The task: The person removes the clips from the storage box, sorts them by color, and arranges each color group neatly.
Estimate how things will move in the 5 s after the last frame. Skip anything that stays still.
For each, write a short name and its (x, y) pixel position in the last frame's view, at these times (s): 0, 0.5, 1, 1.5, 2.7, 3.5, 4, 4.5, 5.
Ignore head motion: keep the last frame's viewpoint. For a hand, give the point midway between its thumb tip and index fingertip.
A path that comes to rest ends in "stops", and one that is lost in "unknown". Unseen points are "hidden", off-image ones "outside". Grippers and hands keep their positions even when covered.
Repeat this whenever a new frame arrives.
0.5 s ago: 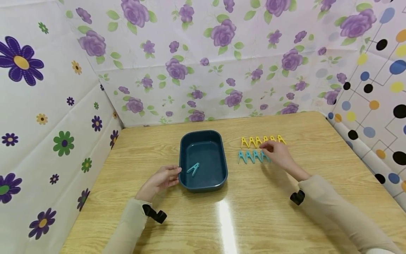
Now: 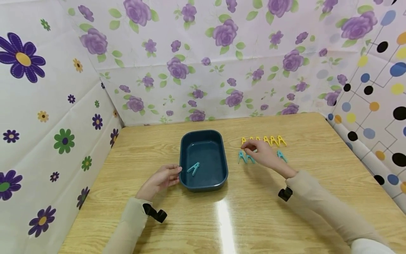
turquoise plastic clothespin: (194, 168) (194, 168) (194, 168) (192, 169) (194, 164) (217, 159) (228, 151) (248, 148) (265, 147)
right hand: (240, 149) (218, 153) (201, 162) (191, 166) (191, 164) (218, 159) (229, 152) (247, 150) (262, 149)

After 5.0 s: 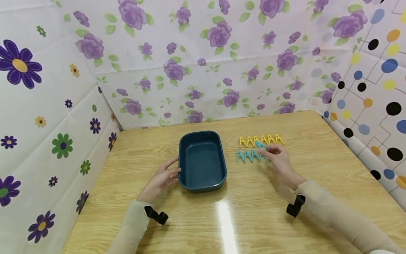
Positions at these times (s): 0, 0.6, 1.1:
turquoise plastic clothespin: (262, 146) (282, 144) (289, 150)
right hand: (259, 148) (278, 143) (283, 151)

